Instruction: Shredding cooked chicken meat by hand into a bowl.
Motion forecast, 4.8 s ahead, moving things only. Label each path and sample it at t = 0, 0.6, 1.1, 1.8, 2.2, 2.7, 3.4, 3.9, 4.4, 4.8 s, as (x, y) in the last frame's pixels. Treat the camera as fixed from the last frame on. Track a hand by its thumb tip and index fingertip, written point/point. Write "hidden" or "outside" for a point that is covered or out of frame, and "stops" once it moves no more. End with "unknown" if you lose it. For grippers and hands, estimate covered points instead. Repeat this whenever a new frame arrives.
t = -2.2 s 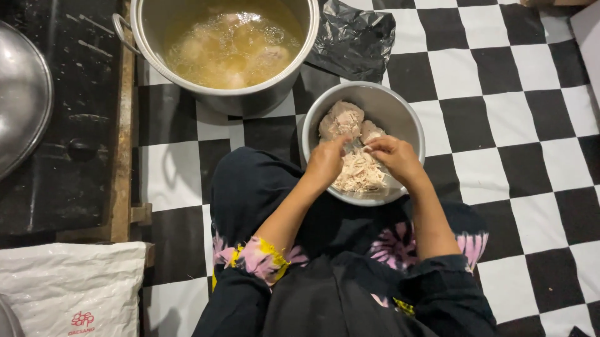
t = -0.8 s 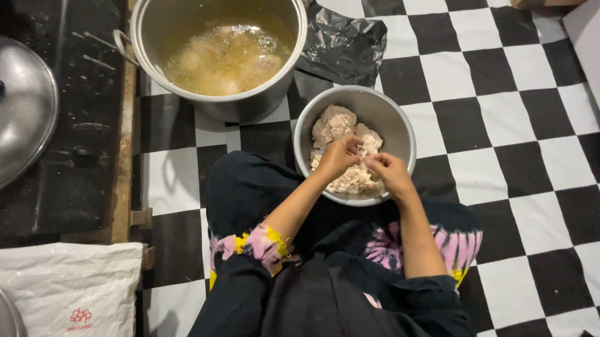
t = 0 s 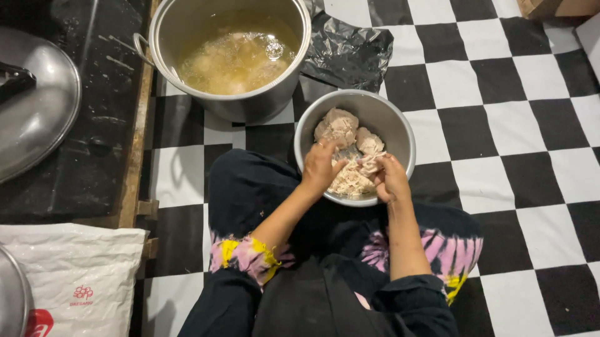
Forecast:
small strip of chicken meat: (370, 166) (355, 159) (358, 160) (358, 162) (351, 165) stops
left hand: (345, 164)/(343, 146) (350, 160)/(353, 150) (351, 159)/(349, 147) (341, 159)/(341, 140) (346, 164)/(342, 140) (348, 168)/(340, 138) (347, 166)/(334, 133) (350, 170)/(339, 134) stops
right hand: (377, 157)/(381, 155) (363, 167)/(366, 154) (369, 168)/(369, 161) (371, 165)/(374, 154) (352, 167)/(355, 158) (354, 168)/(359, 159) (357, 169)/(358, 162) (359, 170)/(359, 162) (366, 167)/(366, 158) (354, 175)/(355, 163)

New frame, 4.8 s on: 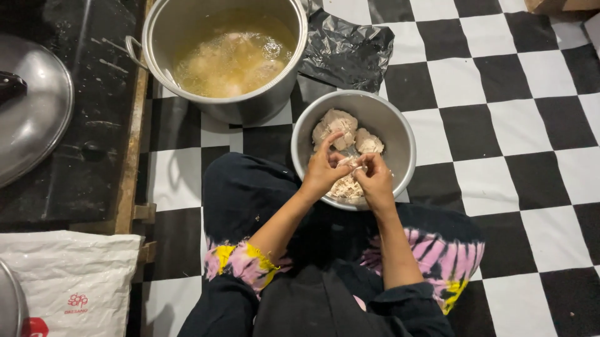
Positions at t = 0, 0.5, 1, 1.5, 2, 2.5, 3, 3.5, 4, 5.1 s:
right hand: (355, 175)/(356, 162) (366, 168)/(364, 161) (353, 170)/(358, 161) (355, 171)/(359, 165) (356, 171)/(361, 164) (361, 169)/(362, 165) (371, 170)/(368, 163) (366, 167)/(364, 162) (373, 168)/(368, 161) (363, 168)/(364, 164)

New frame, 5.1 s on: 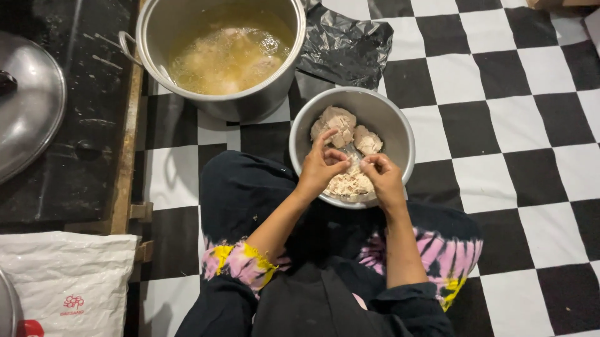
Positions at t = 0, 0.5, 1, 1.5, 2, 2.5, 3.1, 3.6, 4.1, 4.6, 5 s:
smaller cooked chicken chunk: (367, 140) (367, 140) (367, 140) (367, 140) (367, 140) (367, 140) (367, 140) (367, 140) (367, 140) (352, 142) (356, 147)
left hand: (349, 166)/(335, 130) (348, 166)/(334, 128) (347, 165)/(332, 128) (349, 165)/(337, 129) (350, 167)/(336, 129) (350, 167)/(336, 129) (351, 169)/(337, 130) (349, 165)/(342, 124) (321, 161)/(329, 145) (321, 156)/(323, 140) (321, 155)/(323, 142)
right hand: (361, 167)/(363, 163) (357, 168)/(359, 163) (359, 166)/(361, 162) (360, 164)/(361, 160) (368, 160)/(368, 157) (369, 163)/(366, 159) (355, 172)/(359, 163) (367, 162)/(369, 152) (363, 173)/(364, 167) (353, 155)/(363, 139) (355, 157)/(368, 147)

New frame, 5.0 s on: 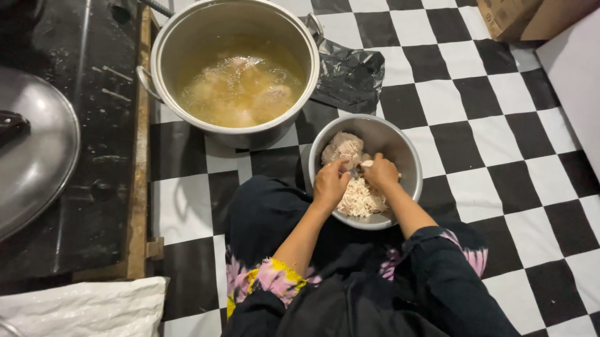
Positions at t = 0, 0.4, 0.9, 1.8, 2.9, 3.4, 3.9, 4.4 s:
smaller cooked chicken chunk: (368, 163) (367, 165) (381, 162) (372, 166) (378, 169) stops
left hand: (348, 176)/(349, 163) (366, 174)/(354, 148) (348, 169)/(352, 153) (367, 179)/(361, 151) (375, 181)/(372, 164) (377, 177)/(372, 159) (381, 175)/(375, 157) (385, 181)/(374, 150)
right hand: (367, 172)/(378, 162) (376, 178)/(371, 163) (383, 166)/(383, 160) (369, 177)/(371, 166) (384, 177)/(389, 166) (387, 177)/(394, 164) stops

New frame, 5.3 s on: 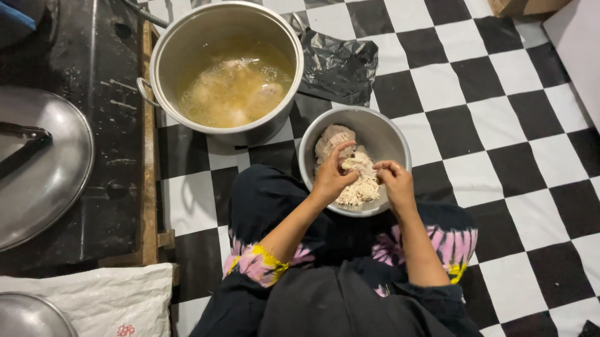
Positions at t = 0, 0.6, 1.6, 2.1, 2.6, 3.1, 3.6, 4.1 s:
smaller cooked chicken chunk: (358, 165) (362, 165) (357, 153) stops
left hand: (356, 175)/(354, 143) (352, 174)/(353, 147) (358, 169)/(344, 136) (355, 170)/(341, 136) (353, 162)/(340, 128) (354, 165)/(346, 131) (355, 168)/(350, 136) (353, 169)/(348, 136)
right hand: (378, 173)/(375, 168) (396, 163)/(399, 156) (367, 173)/(367, 165) (363, 174)/(363, 168) (360, 173)/(360, 166) (358, 168)/(363, 161) stops

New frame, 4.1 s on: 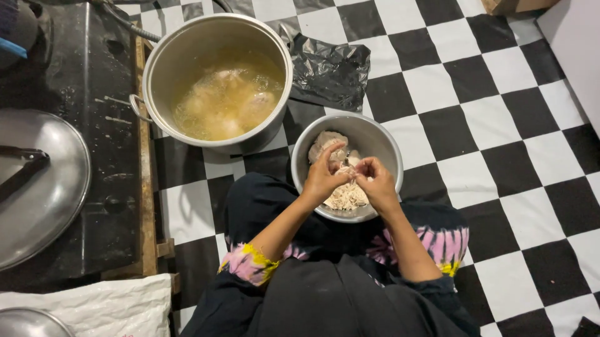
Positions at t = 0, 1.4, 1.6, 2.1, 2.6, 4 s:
left hand: (348, 179)/(342, 146) (350, 178)/(341, 145) (350, 177)/(338, 142) (349, 178)/(337, 144) (348, 180)/(341, 143) (349, 173)/(350, 159)

